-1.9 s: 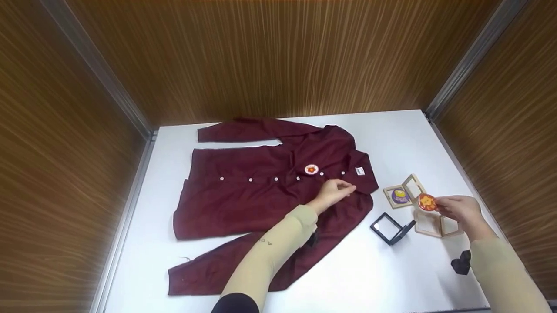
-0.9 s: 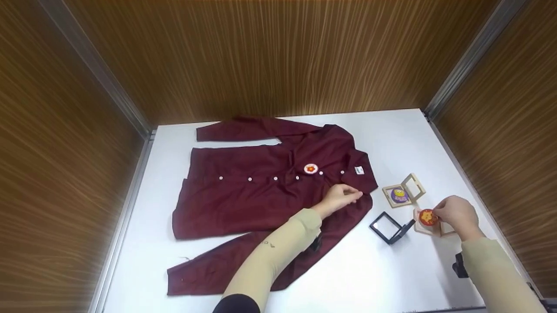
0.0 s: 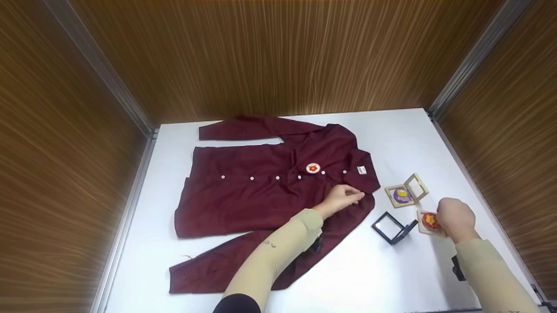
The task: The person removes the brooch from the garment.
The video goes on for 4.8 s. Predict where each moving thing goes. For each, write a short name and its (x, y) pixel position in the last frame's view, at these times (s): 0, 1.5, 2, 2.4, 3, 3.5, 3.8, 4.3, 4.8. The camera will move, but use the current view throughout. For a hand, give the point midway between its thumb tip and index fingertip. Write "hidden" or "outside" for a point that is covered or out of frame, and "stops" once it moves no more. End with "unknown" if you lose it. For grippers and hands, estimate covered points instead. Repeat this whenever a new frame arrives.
left hand: (366, 193) (357, 182) (349, 178) (342, 175) (333, 171) (329, 169) (327, 166) (320, 163) (314, 162)
right hand: (445, 215) (431, 186) (420, 174) (408, 168) (387, 162) (377, 165) (369, 164) (358, 162) (345, 163)

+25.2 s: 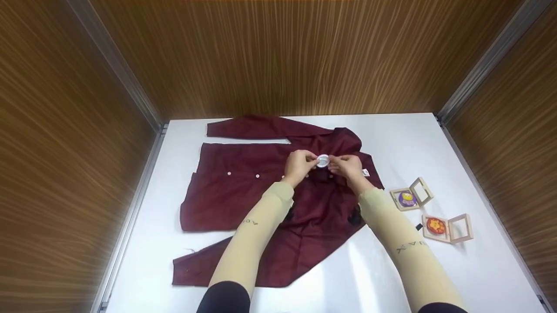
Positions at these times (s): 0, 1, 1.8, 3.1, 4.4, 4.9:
round white brooch with red flower: (323, 161) (323, 162) (322, 166) (329, 175) (354, 188) (360, 195)
left hand: (324, 158) (320, 160) (321, 162) (328, 170) (346, 180) (350, 184)
right hand: (335, 157) (334, 158) (333, 162) (340, 171) (364, 185) (370, 192)

